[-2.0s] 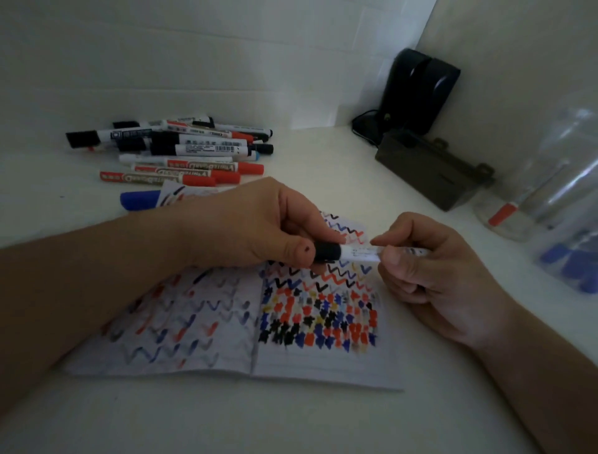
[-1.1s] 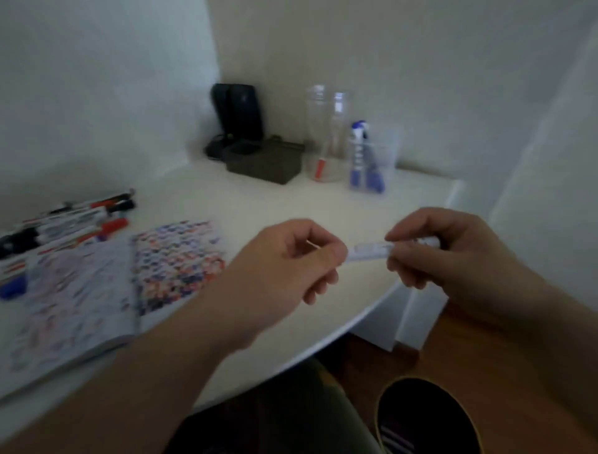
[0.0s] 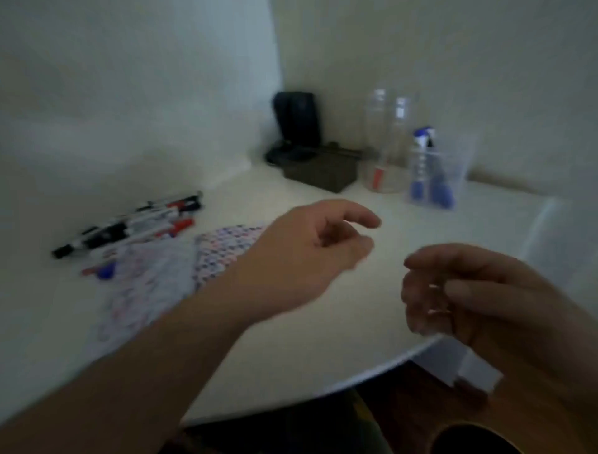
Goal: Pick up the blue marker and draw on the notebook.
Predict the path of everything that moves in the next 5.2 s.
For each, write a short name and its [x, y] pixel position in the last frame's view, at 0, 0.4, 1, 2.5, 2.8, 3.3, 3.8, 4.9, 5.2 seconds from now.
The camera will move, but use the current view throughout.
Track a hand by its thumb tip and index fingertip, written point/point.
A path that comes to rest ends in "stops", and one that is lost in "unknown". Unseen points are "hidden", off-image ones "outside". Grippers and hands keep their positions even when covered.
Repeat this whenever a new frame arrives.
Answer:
blue-capped marker: [110, 269] [148, 240] [162, 213] [250, 239] [261, 244] [257, 249] [261, 249] [211, 238] [189, 232]
left hand: [369, 242]/[381, 228] [163, 241]/[162, 236] [177, 219]/[192, 191] [234, 302]/[249, 263] [233, 302]/[251, 263] [232, 303]/[252, 265] [232, 304]/[251, 265] [215, 257]/[220, 243] [189, 223]/[211, 231]
right hand: [461, 315]/[402, 274] [200, 239]/[192, 233] [163, 234]/[157, 233] [251, 262]/[266, 261] [263, 266]/[276, 267] [259, 269]/[273, 269] [264, 270]/[277, 269] [267, 226]/[250, 230] [241, 226]/[236, 229]

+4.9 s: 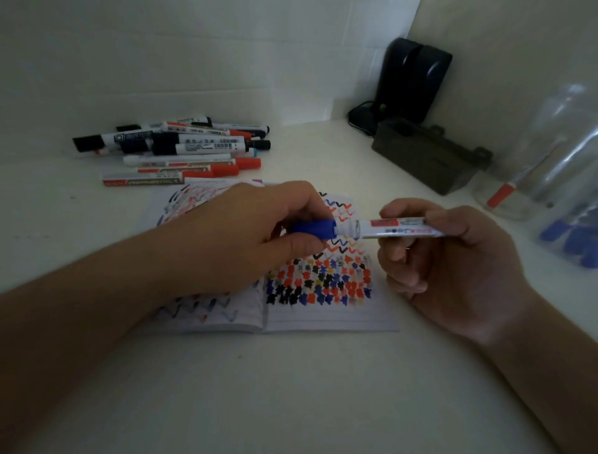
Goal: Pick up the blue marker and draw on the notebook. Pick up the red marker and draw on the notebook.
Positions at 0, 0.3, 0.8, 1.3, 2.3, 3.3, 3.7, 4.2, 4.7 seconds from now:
blue-capped marker: [372, 228] [366, 215] outside outside hidden hidden hidden hidden hidden
red-capped marker with white end: [157, 179] [157, 179] [157, 179] hidden hidden [194, 181] [192, 182] [163, 83] [326, 188]
left hand: [327, 243]/[338, 224] [341, 189]/[349, 208] outside outside [271, 168]/[276, 158] [206, 190]/[202, 172] [206, 192]/[199, 174] [180, 87]/[179, 91] [301, 192]/[312, 199]
right hand: [425, 229]/[386, 221] [404, 220]/[381, 218] outside outside [335, 235]/[324, 197] [277, 216]/[273, 209] [242, 225]/[251, 190] [229, 234]/[245, 191] [316, 154]/[317, 181]

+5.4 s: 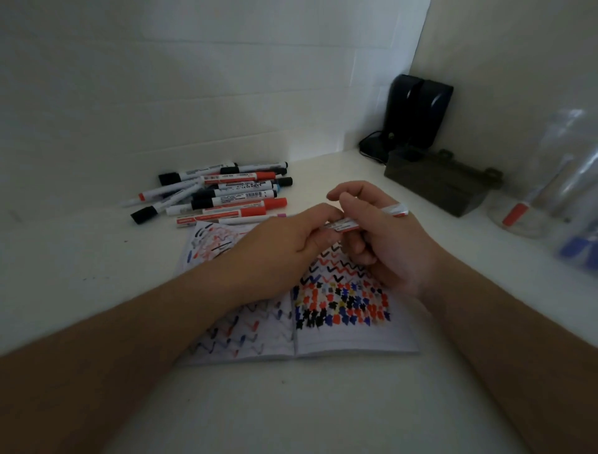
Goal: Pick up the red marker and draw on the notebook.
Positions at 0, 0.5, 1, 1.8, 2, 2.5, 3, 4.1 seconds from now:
red-capped marker with white end: [353, 222] [445, 278] [444, 286] [441, 291] [443, 287] [436, 254] [418, 255] [422, 255]
left hand: [338, 227]/[352, 212] [379, 343]/[375, 281] [389, 345]/[380, 278] [387, 344]/[377, 279] [379, 328]/[374, 266] [346, 273]/[355, 267] [357, 256]/[372, 263] [365, 245]/[389, 240]
right hand: [341, 200]/[327, 202] [398, 304]/[416, 297] [396, 300]/[416, 306] [395, 302]/[416, 305] [392, 298]/[420, 302] [460, 251]/[422, 251] [414, 253]/[409, 257] [420, 257]/[407, 250]

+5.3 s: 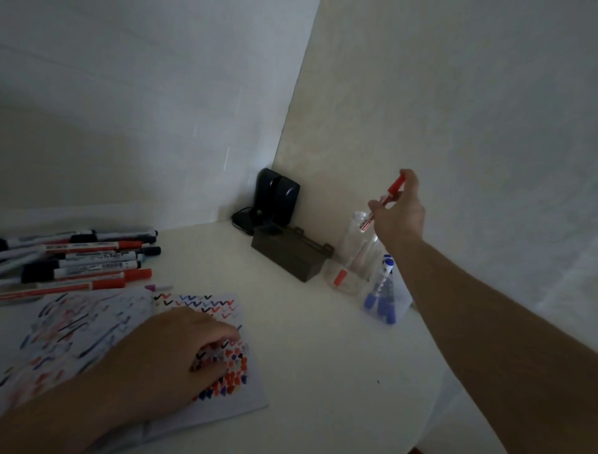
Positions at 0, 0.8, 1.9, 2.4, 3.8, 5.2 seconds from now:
red-capped marker with white end: [384, 201] [361, 242] [349, 256] stops
red-capped marker with red label: [64, 290] [64, 290] [84, 287] [188, 248] [279, 319] [273, 343]
left hand: [237, 356]/[249, 326] [239, 360]/[244, 340] [99, 285]/[85, 277] [156, 272]/[162, 239] [217, 387]/[224, 343] [229, 407]/[233, 347]
right hand: [373, 202]/[398, 172] [367, 215]/[368, 211] [151, 321]/[144, 306] [171, 287]/[182, 240] [264, 322]/[270, 333] [245, 359]/[265, 359]

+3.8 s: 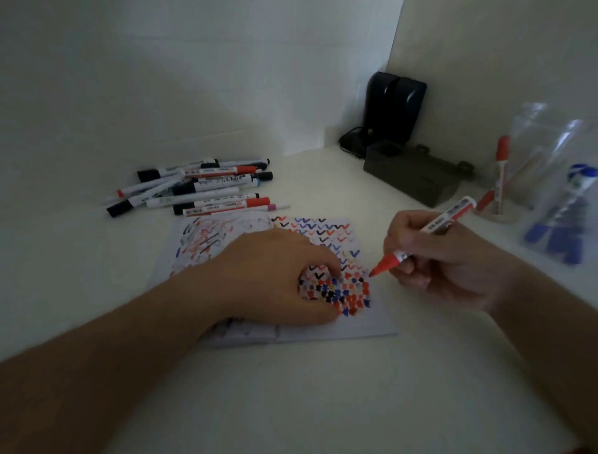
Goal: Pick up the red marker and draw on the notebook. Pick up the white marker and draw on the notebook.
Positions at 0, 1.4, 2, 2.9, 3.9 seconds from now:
red-capped marker with red label: [425, 234] [407, 266] [395, 238] [428, 190] hidden
left hand: [338, 308]/[343, 266] [353, 330]/[352, 271] [325, 257]/[337, 243] [390, 187]/[401, 203] [312, 198]/[320, 194]
right hand: [393, 244]/[398, 258] [366, 285]/[390, 287] [416, 231]/[379, 235] [451, 177]/[440, 188] [428, 136]/[419, 108]

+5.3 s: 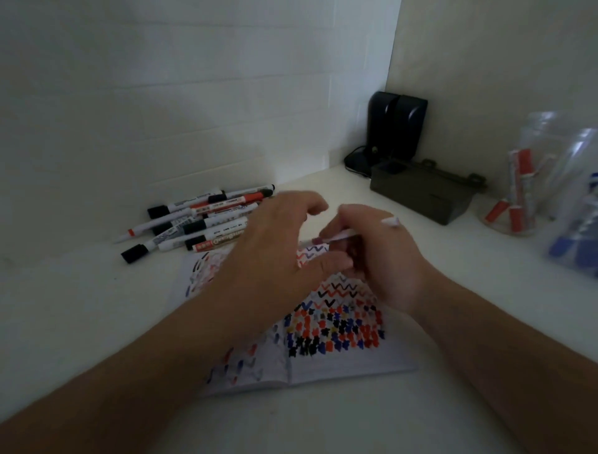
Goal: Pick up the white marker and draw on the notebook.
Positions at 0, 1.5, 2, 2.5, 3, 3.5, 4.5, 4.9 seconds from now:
thin white marker with pink band: [348, 234] [428, 303] [427, 309] [429, 308] [424, 304] [388, 297] [376, 298] [386, 300]
left hand: [345, 254]/[326, 211] [377, 376]/[383, 302] [381, 379]/[393, 310] [381, 381]/[392, 310] [340, 299]/[365, 270] [348, 312]/[343, 262] [327, 302]/[332, 293] [344, 289]/[344, 291]
right hand: [337, 219]/[329, 237] [383, 310]/[411, 312] [383, 319]/[413, 318] [385, 320]/[414, 320] [381, 301]/[408, 304] [412, 282]/[390, 275] [387, 280]/[392, 287] [383, 283]/[385, 283]

